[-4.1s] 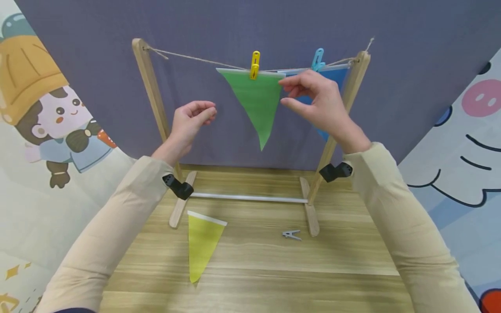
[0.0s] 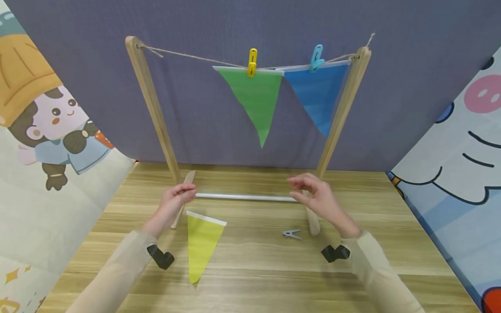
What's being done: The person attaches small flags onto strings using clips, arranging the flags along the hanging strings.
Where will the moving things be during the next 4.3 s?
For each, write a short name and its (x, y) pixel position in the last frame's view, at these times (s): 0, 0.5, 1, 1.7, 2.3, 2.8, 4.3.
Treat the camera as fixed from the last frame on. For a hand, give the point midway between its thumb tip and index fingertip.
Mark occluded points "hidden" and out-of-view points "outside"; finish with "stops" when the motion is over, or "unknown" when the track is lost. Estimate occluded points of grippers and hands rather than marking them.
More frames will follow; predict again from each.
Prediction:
yellow triangular flag: (202, 240) (202, 240) (202, 240) (202, 240) (202, 240) (203, 240) (217, 229)
left hand: (197, 190) (194, 196) (195, 202) (193, 210) (192, 212) (192, 214) (197, 216)
right hand: (292, 190) (293, 197) (294, 206) (293, 220) (294, 227) (296, 231) (297, 236)

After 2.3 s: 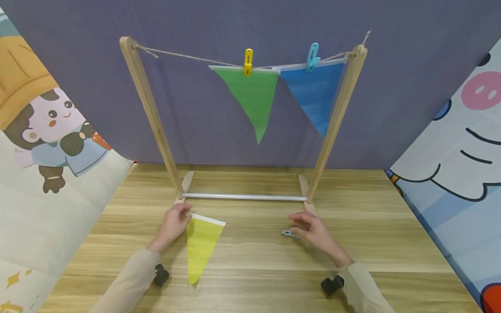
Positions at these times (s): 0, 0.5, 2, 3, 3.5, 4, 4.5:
yellow triangular flag: (201, 241) (201, 240) (216, 229) (210, 226) (207, 226) (205, 227) (202, 228)
gray clothespin: (290, 234) (291, 232) (290, 231) (286, 218) (277, 215) (266, 212) (251, 212)
right hand: (293, 226) (295, 230) (296, 235) (293, 223) (284, 218) (273, 215) (258, 215)

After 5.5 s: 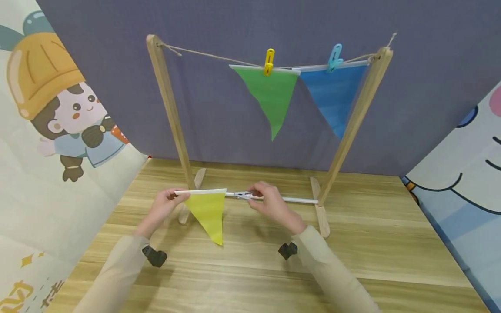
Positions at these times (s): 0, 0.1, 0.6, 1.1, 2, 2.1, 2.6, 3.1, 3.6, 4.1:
yellow triangular flag: (209, 210) (208, 206) (204, 191) (207, 179) (212, 160) (213, 158) (216, 145) (219, 132) (221, 115) (221, 98)
gray clothespin: (243, 195) (242, 192) (237, 178) (239, 163) (242, 138) (242, 137) (244, 126) (243, 111) (240, 99) (234, 83)
left hand: (188, 195) (186, 192) (183, 180) (187, 168) (188, 139) (190, 136) (189, 123) (192, 109) (193, 90) (193, 72)
right hand: (250, 198) (249, 195) (245, 180) (247, 164) (251, 139) (251, 139) (254, 125) (253, 111) (250, 98) (245, 80)

